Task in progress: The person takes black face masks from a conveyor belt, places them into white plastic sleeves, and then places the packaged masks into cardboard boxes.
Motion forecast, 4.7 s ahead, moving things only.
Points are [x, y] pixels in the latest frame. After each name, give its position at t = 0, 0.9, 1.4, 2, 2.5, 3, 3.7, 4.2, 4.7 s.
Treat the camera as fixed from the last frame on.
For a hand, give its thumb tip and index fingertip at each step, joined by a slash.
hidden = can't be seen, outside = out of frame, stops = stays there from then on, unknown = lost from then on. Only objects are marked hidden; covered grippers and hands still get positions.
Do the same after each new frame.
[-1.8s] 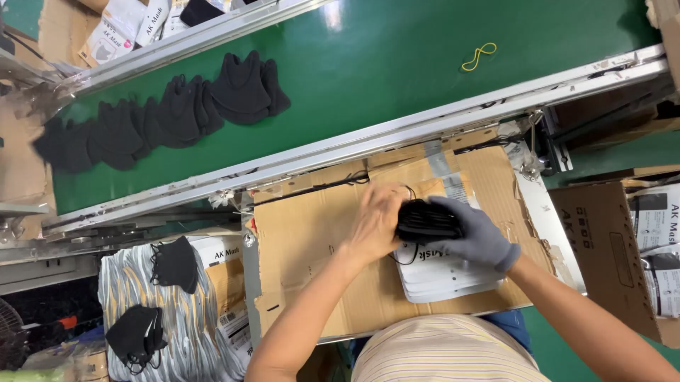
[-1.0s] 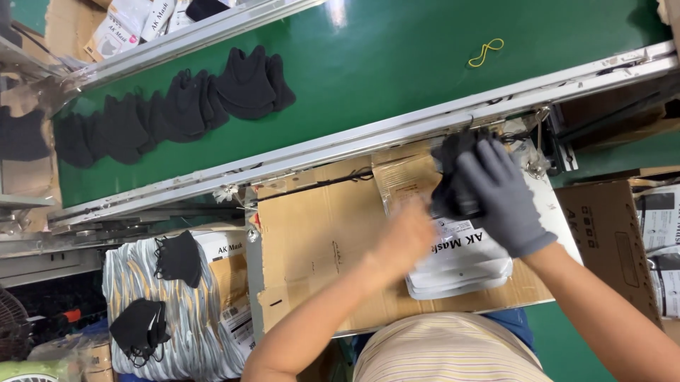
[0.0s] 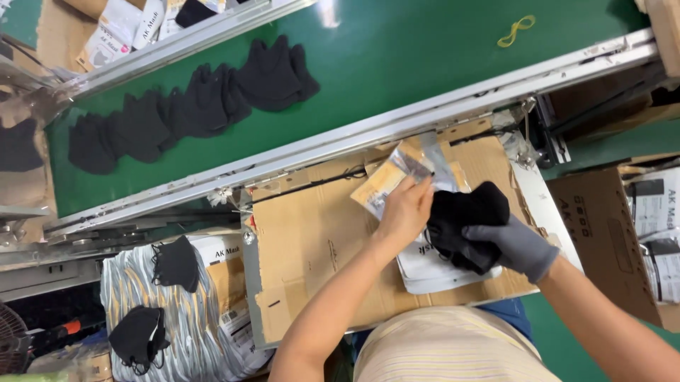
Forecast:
stack of black face masks: [465, 225] [446, 259] hidden hidden hidden hidden hidden hidden hidden
white plastic mask sleeve: [398, 186] [463, 265] [341, 290] [277, 224] [272, 227] stops
stack of black face masks: [274, 74] [274, 74] [274, 74] [274, 74] [274, 74] [274, 74] [274, 74] [381, 29] [432, 149]
left hand: [432, 191]/[432, 176] [437, 241]/[437, 226] [396, 221]/[395, 219] [324, 230]/[306, 202] [414, 220]/[380, 188] [207, 124]/[195, 100] [305, 82]/[294, 40] [354, 99]/[344, 43] [432, 211]/[411, 130]
right hand: [469, 233]/[462, 216] [429, 290]/[411, 276] [419, 239]/[419, 216] [504, 201]/[506, 187] [506, 172]/[516, 145] [505, 83]/[506, 88] [441, 33]/[482, 43] [416, 84]/[440, 63] [435, 196]/[444, 134]

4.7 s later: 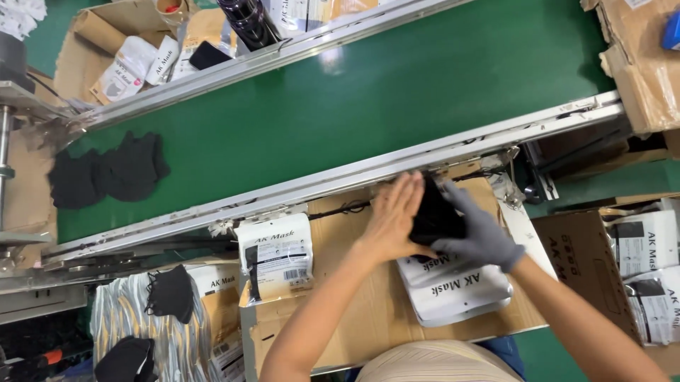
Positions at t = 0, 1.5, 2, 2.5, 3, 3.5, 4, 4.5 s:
stack of black face masks: [436, 215] [482, 250] [468, 273] [453, 265] hidden hidden hidden hidden
white plastic mask sleeve: [452, 274] [406, 229] [412, 249] [411, 285] [435, 319] [369, 269] hidden hidden
AK Mask cardboard box: [616, 271] [616, 271] [616, 271] [616, 271] [616, 271] [616, 271] [616, 271] outside
left hand: [434, 254]/[412, 177] [417, 265]/[426, 251] [454, 252]/[451, 229] [467, 283]/[463, 251] [432, 278]/[426, 277] [336, 216]/[321, 196] outside outside
right hand: [436, 240]/[444, 182] [469, 258]/[459, 229] [456, 261]/[451, 255] [451, 293]/[447, 290] [445, 295]/[446, 275] [473, 281]/[475, 283] unknown

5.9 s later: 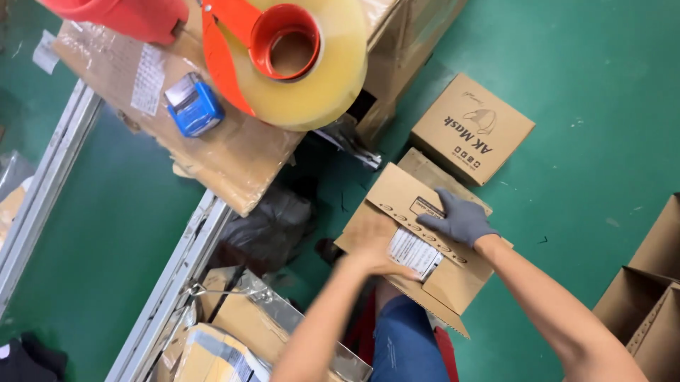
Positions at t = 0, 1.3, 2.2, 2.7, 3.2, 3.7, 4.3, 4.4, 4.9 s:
AK Mask cardboard box: [420, 242] [435, 237] [416, 256] [416, 256] [431, 246] [440, 242] [419, 248] [409, 251] [374, 250]
orange tape dispenser: [285, 53] [451, 106] [451, 271] [456, 274] [462, 268] [550, 332] [549, 350] [509, 321] [455, 82]
left hand: [403, 281]/[377, 219] [384, 208]/[372, 191] [399, 225]/[402, 233] [363, 202]/[361, 202] [391, 200]/[386, 193] [385, 200]/[373, 184] [467, 304]/[484, 282] [459, 308]/[475, 286] [493, 330]/[490, 320]
right hand: [417, 220]/[433, 192] [396, 220]/[390, 121] [449, 288]/[432, 249] [440, 279]/[440, 244] [436, 254]/[437, 233] [551, 345]/[534, 295] [528, 356]/[530, 310] [482, 333]/[490, 294] [376, 200]/[376, 115]

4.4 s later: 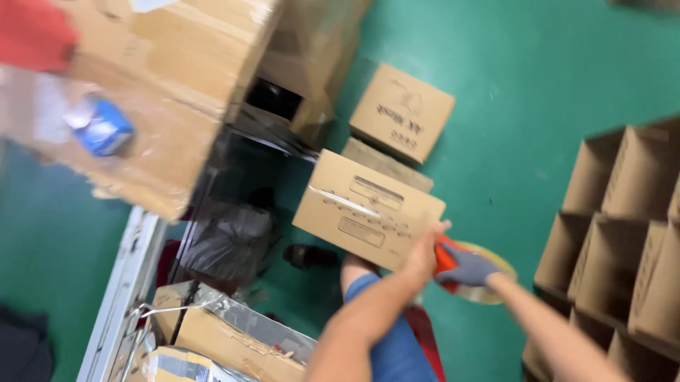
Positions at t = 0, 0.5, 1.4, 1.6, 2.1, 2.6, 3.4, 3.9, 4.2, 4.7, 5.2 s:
AK Mask cardboard box: [368, 212] [335, 213] stops
orange tape dispenser: [471, 271] [342, 80] hidden hidden hidden hidden hidden hidden hidden hidden hidden
white plastic mask sleeve: [194, 371] [194, 371] [194, 371] [194, 371] [194, 371] [194, 371] [194, 371] [194, 371] [194, 371] [194, 371] [235, 347]
left hand: [424, 265]/[436, 242] [456, 278]/[453, 271] [75, 304]/[32, 310] [66, 292]/[49, 289] outside [66, 368]/[36, 371] outside outside outside outside [272, 375]/[260, 359]
right hand: [446, 281]/[449, 246] [322, 155]/[309, 66] [53, 241]/[45, 196] [64, 225]/[37, 209] outside [40, 356]/[21, 338] outside/[128, 368] outside/[133, 367] outside/[137, 364] outside [227, 352]/[190, 356]

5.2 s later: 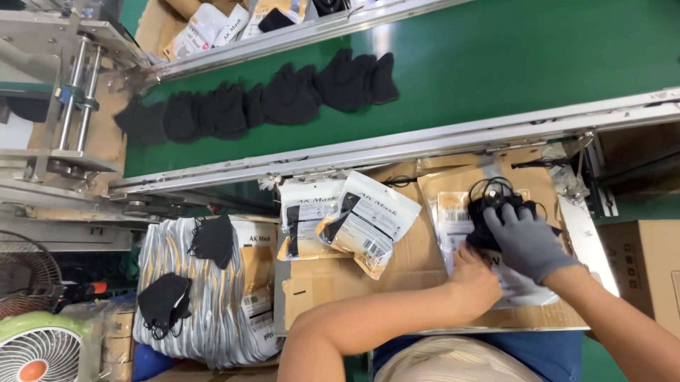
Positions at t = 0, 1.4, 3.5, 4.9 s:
stack of black face masks: [497, 218] [519, 233] hidden hidden
white plastic mask sleeve: [478, 239] [464, 229] [292, 220] [292, 220]
stack of black face masks: [354, 81] [354, 81] [354, 81] [487, 73]
left hand: [483, 288]/[484, 269] [500, 265]/[504, 235] [282, 134]/[265, 99] [397, 104]/[390, 67]
right hand: [504, 238]/[489, 205] [507, 259]/[505, 247] [534, 118]/[539, 118] [484, 108]/[503, 88]

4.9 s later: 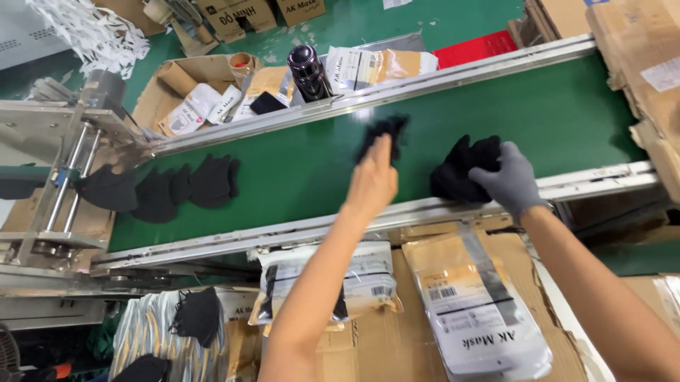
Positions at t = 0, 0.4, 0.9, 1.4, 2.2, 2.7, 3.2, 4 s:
stack of black face masks: [465, 170] [491, 246] [470, 261] [502, 280] [545, 331] [528, 364] hidden hidden
white plastic mask sleeve: [475, 302] [475, 302] [475, 302] [459, 287] [434, 258] [436, 313] outside [336, 316]
left hand: [392, 169]/[385, 138] [463, 277]/[432, 206] [440, 284]/[447, 225] [467, 335]/[469, 302] [449, 265]/[452, 251] [475, 331]/[475, 302] outside [314, 297]/[307, 281]
right hand: [470, 171]/[485, 154] [482, 256]/[493, 220] [450, 280]/[458, 232] [485, 289]/[487, 250] [489, 309]/[485, 288] [476, 328]/[468, 318] outside outside

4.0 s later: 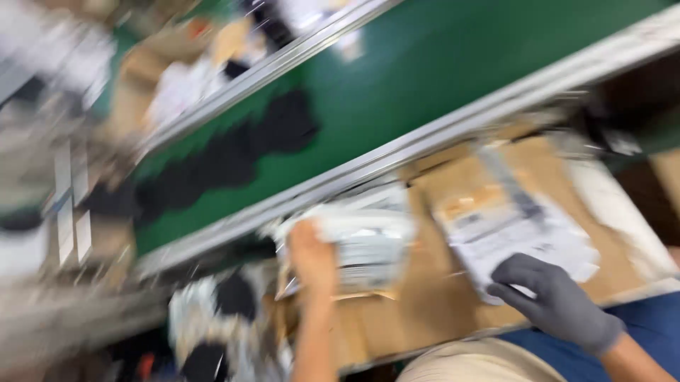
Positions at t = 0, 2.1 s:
left hand: [330, 237]/[320, 224] [661, 225]/[612, 191]
right hand: [494, 292]/[494, 282] outside

